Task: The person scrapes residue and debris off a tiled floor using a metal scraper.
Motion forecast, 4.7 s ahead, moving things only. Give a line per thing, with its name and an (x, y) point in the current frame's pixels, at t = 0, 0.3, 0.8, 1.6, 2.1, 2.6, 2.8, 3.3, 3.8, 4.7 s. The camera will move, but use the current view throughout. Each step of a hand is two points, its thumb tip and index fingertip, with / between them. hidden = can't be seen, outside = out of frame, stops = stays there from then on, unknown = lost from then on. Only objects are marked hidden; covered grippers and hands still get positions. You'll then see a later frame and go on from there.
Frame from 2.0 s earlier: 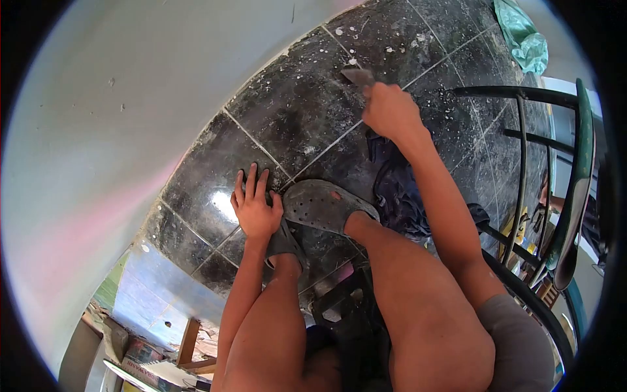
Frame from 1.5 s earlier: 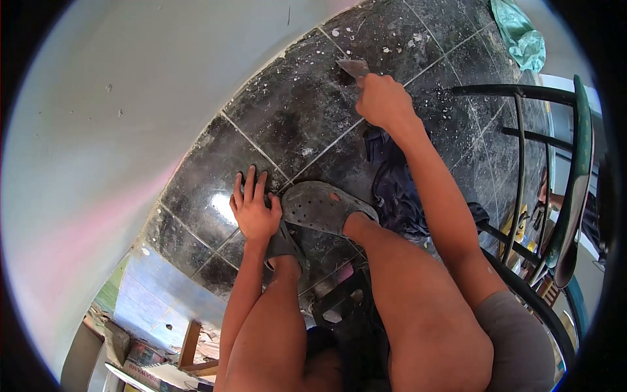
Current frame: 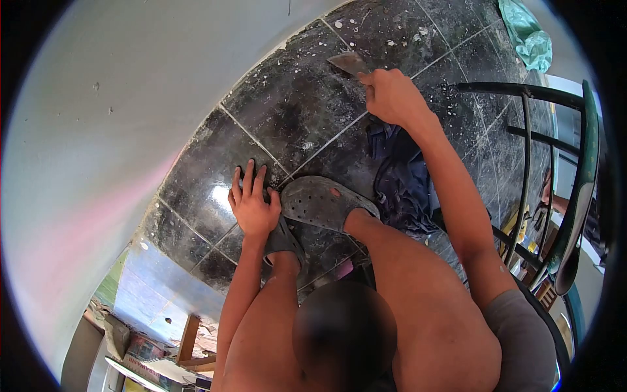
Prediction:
metal scraper: (353, 67) (355, 74) (354, 68) (357, 55) (356, 72) (362, 71) (362, 70) (349, 62) (361, 76) (358, 73)
right hand: (374, 88)/(363, 77) (376, 98)/(364, 86) (372, 91)/(365, 82) (368, 83)/(363, 72) (380, 91)/(370, 82) (392, 92)/(377, 82) (393, 91)/(376, 81) (380, 85)/(363, 74) (388, 97)/(377, 86) (385, 92)/(371, 81)

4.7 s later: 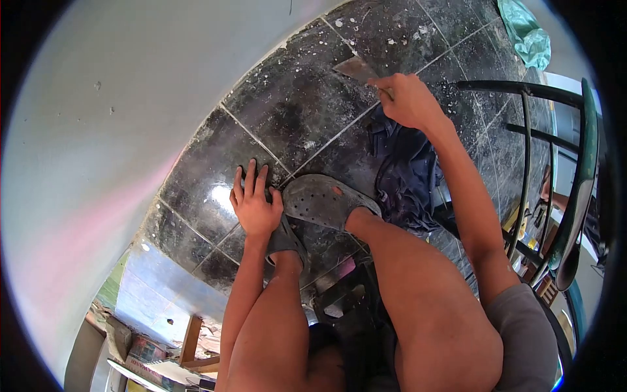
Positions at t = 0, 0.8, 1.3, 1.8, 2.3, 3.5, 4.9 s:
metal scraper: (360, 72) (361, 71) (360, 68) (361, 67) (361, 66) (356, 68) (314, 89)
right hand: (386, 91)/(372, 79) (386, 89)/(375, 80) (386, 86)/(374, 74) (388, 85)/(376, 75) (386, 84)/(374, 73) (381, 89)/(369, 79) (329, 113)/(324, 98)

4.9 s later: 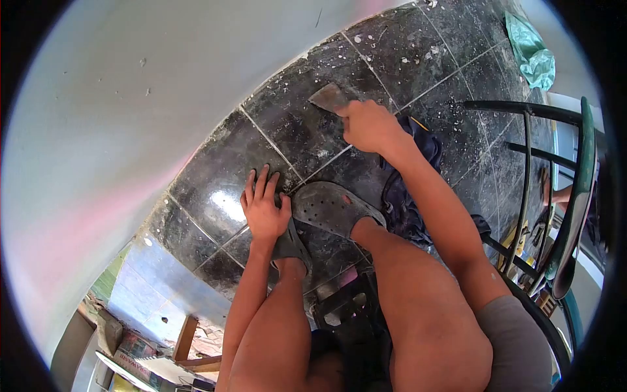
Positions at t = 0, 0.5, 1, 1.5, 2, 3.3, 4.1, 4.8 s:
metal scraper: (332, 100) (329, 85) (324, 86) (305, 107) (302, 117) (286, 88) (291, 80) (289, 95)
right hand: (345, 124)/(341, 110) (341, 116)/(340, 101) (339, 118)/(332, 105) (323, 131)/(315, 119) (320, 144)/(319, 134) (302, 115)/(304, 102) (304, 107)/(305, 92) (303, 120)/(304, 106)

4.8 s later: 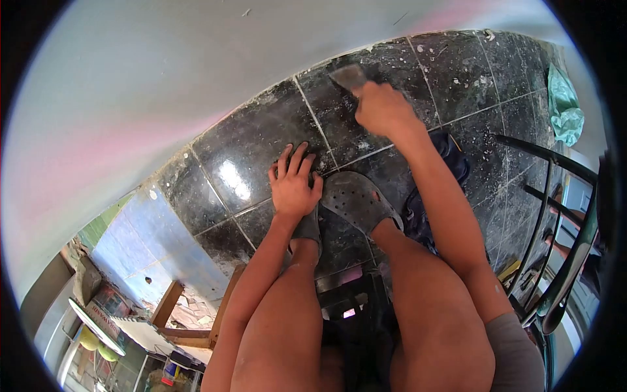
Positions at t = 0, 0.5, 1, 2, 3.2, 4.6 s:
metal scraper: (352, 79) (336, 69) (333, 77) (327, 74) (318, 78) (328, 98)
right hand: (360, 107)/(362, 94) (350, 100)/(350, 90) (348, 109)/(348, 99) (340, 107)/(341, 97) (335, 111)/(333, 104) (341, 125)/(341, 116)

